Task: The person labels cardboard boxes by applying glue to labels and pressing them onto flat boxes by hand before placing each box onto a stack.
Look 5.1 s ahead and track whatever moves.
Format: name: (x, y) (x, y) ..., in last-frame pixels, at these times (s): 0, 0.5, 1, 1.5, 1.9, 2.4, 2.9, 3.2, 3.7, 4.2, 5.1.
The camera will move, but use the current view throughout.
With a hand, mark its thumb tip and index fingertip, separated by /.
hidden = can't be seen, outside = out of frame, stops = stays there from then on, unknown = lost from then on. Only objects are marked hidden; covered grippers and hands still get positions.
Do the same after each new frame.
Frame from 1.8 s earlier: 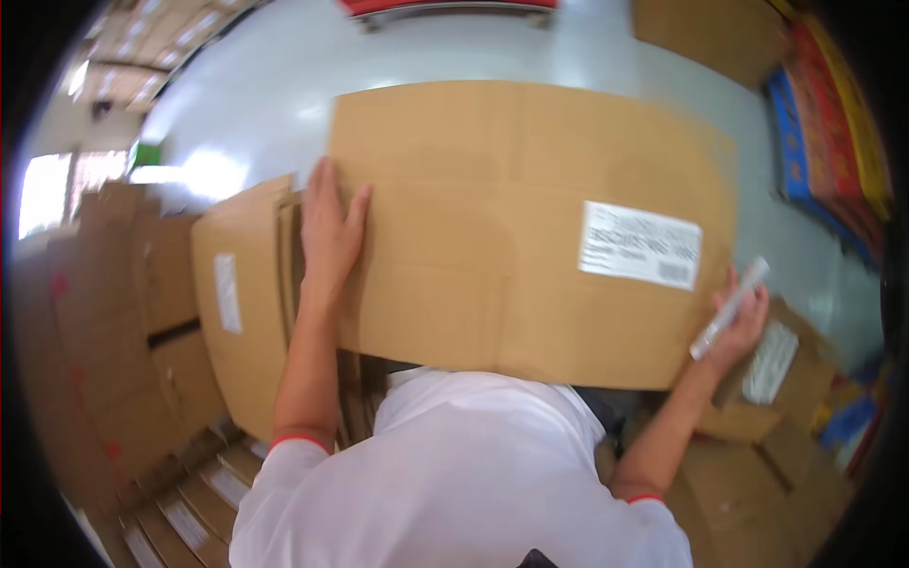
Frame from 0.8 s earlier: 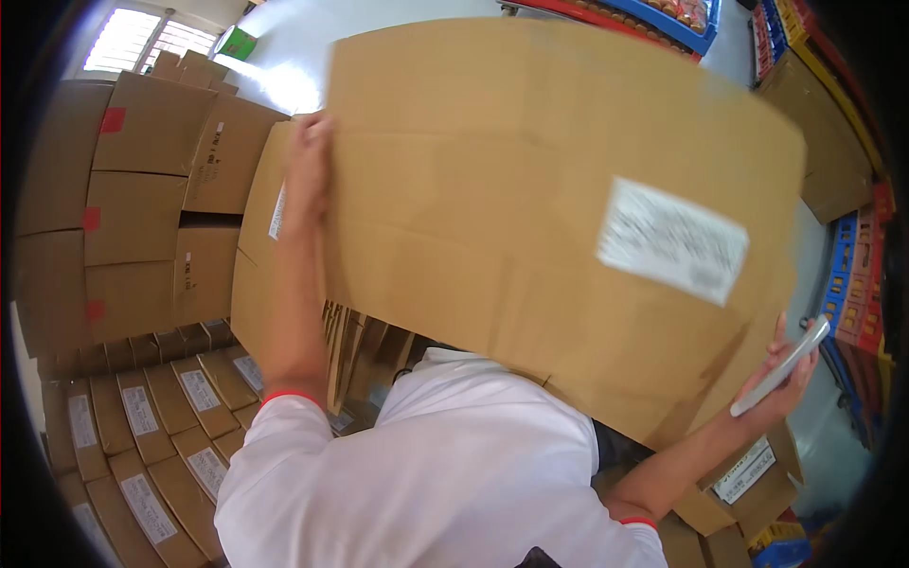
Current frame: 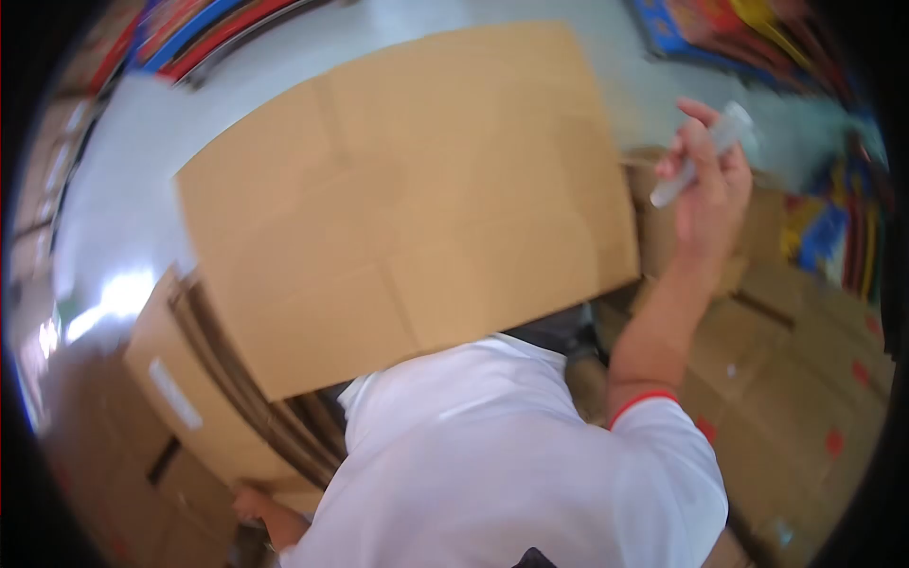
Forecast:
clear glue tube: (702, 155) (700, 195) (678, 204) (675, 185) (674, 186) (768, 235) (601, 249) (607, 136) (556, 111) (526, 160) (474, 185)
white biscuit label: hidden hidden hidden hidden hidden (728, 197) (504, 176) (500, 166) (488, 170) (496, 166) (499, 163)
left hand: (231, 488)/(237, 499) (154, 280)/(136, 271) (223, 223)/(218, 199) (227, 235)/(224, 215) (229, 234)/(228, 217) (273, 194)/(272, 165) (445, 226)/(473, 211) (444, 213)/(467, 198) (519, 268)/(525, 210) (530, 267)/(527, 203) (535, 273)/(528, 217)
right hand: (694, 121)/(683, 101) (684, 200)/(699, 198) (666, 215)/(687, 201) (667, 199)/(682, 183) (668, 198)/(681, 181) (749, 216)/(752, 214) (535, 232)/(555, 210) (649, 121)/(577, 113) (580, 107)/(558, 93) (501, 166)/(505, 134) (448, 200)/(452, 186)

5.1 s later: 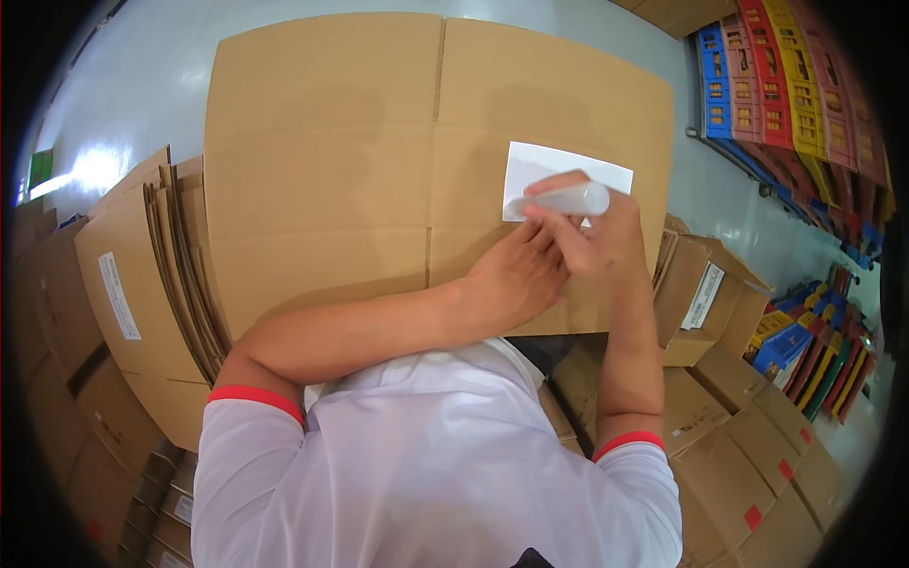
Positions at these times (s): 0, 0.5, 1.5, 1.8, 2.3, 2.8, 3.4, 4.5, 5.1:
clear glue tube: (564, 202) (592, 138) (688, 203) (672, 242) (630, 225) (611, 215) (699, 265) (672, 192) (665, 205)
white biscuit label: (568, 185) (561, 180) (572, 192) (575, 189) (573, 191) (572, 191) (581, 194) (558, 78) (589, 193)
left hand: (560, 297)/(574, 244) (572, 287)/(581, 237) (582, 276)/(611, 232) (561, 229)/(574, 204) (535, 180)/(555, 170) (534, 182)/(557, 174) (540, 193)/(558, 182) (556, 60)/(530, 6) (539, 185)/(523, 174)
right hand: (533, 204)/(542, 192) (565, 136)/(572, 128) (678, 194)/(679, 190) (654, 234)/(659, 229) (604, 218)/(613, 206) (581, 213)/(588, 205) (691, 253)/(693, 246) (651, 152)/(634, 158) (649, 208)/(651, 210)

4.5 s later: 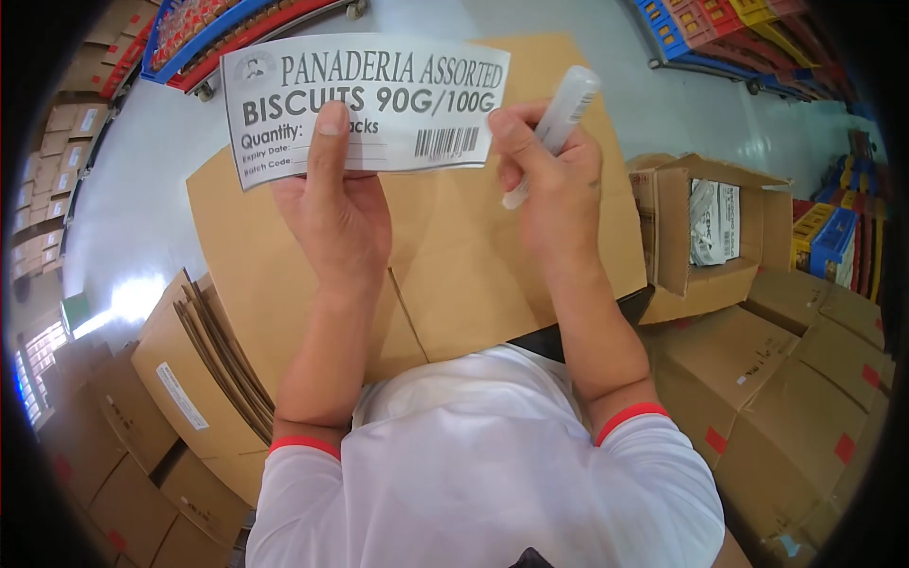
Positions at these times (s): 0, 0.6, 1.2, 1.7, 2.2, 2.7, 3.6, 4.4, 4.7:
clear glue tube: (552, 133) (606, 147) (598, 150) (569, 149) (379, 203) (514, 185) (635, 191) (639, 186) (515, 133)
flat cardboard box: (419, 213) (419, 213) (419, 213) (419, 213) (419, 213) (419, 213) (419, 213) (386, 230) (240, 264)
white biscuit label: (366, 109) (519, 173) (515, 176) (514, 177) (514, 177) (514, 177) (514, 177) (501, 176) (232, 209)
left hand: (323, 112)/(304, 79) (461, 190)/(441, 188) (458, 190)/(440, 171) (417, 153)/(401, 98) (351, 97)/(335, 85) (360, 108)/(349, 76) (557, 209)/(562, 131) (216, 289)/(193, 279) (151, 430)/(145, 425)
right hand: (497, 110)/(499, 124) (588, 158)/(598, 158) (584, 158)/(598, 155) (570, 158)/(575, 130) (408, 224)/(400, 192) (530, 201)/(538, 171) (644, 170)/(636, 150) (650, 169)/(648, 145) (518, 107)/(489, 58)

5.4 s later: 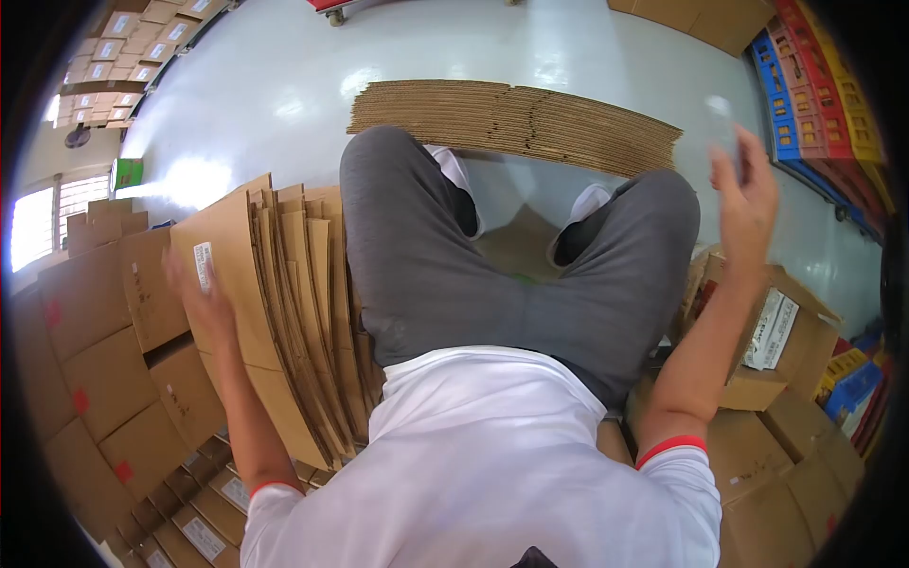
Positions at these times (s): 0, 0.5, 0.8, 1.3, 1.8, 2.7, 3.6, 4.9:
clear glue tube: (724, 128) (572, 88) (585, 44) (582, 36) (585, 32) stops
bundle of flat cardboard boxes: (514, 102) (525, 98) (530, 62) (535, 50) (534, 48) (530, 47) (531, 52) (523, 57)
left hand: (207, 260)/(176, 246) (529, 180)/(518, 120) (534, 174)/(522, 116) (494, 56)/(496, 3) (507, 101)/(500, 55) (493, 87)/(492, 48) (490, 85)/(490, 68) (485, 97)/(492, 39)
right hand: (714, 143)/(723, 121) (574, 123)/(576, 85) (573, 63)/(588, 48) (585, 63)/(589, 31) (576, 50)/(587, 32) (577, 48)/(591, 34) (580, 43)/(596, 40) (591, 44)/(595, 47)

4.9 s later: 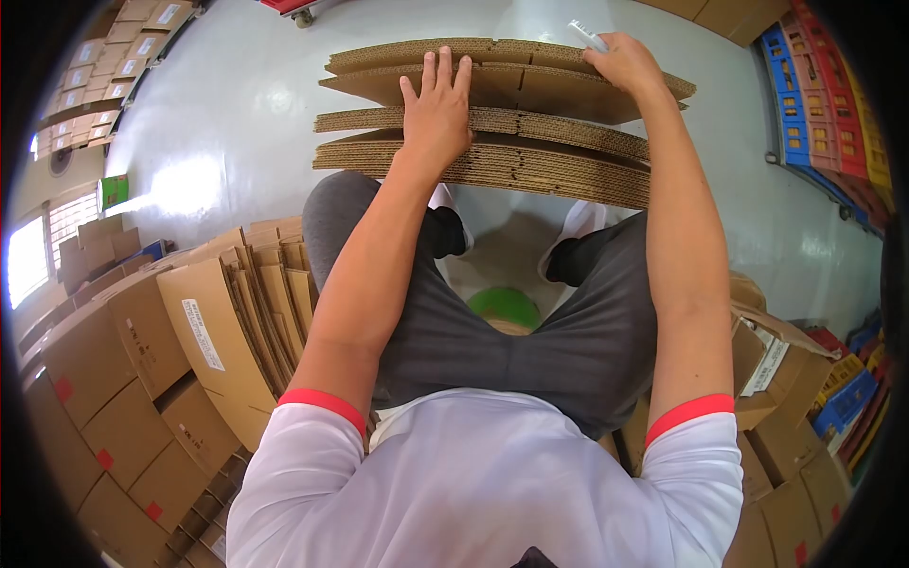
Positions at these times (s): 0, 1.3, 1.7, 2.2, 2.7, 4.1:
clear glue tube: (588, 35) (864, 178) (826, 167) (807, 373) (751, 374) (759, 342)
bundle of flat cardboard boxes: (504, 78) (514, 8) outside (464, 143) (497, 239) (500, 230)
left hand: (462, 125)/(465, 57) (499, 7)/outside unknown

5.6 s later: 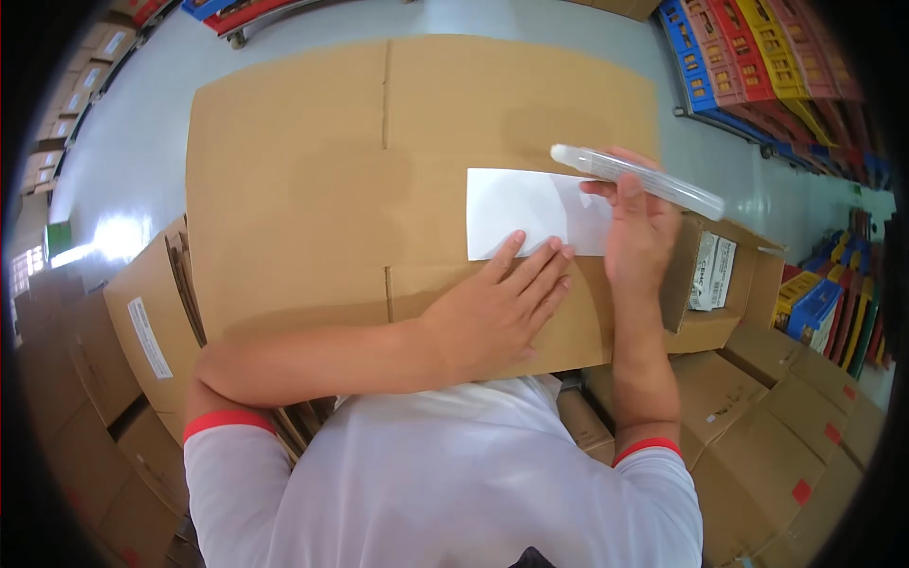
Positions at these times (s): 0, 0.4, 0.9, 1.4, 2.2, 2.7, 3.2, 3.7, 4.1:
clear glue tube: (638, 180) (563, 232) (540, 173) (581, 161) (680, 186) (681, 202) (707, 246) (551, 244) (669, 257)
left hand: (532, 344)/(560, 279) (541, 355)/(563, 284) (533, 330)/(566, 281) (555, 326)/(559, 272) (566, 323)/(596, 257) (560, 315)/(585, 252) (523, 221)/(543, 202) (503, 215)/(530, 202) (507, 220)/(527, 204)
right hand: (623, 171)/(616, 148) (519, 247)/(517, 221) (504, 194)/(497, 177) (532, 179)/(538, 157) (658, 181)/(661, 176) (657, 196)/(662, 188) (689, 234)/(700, 213) (512, 255)/(514, 236) (644, 250)/(649, 247)

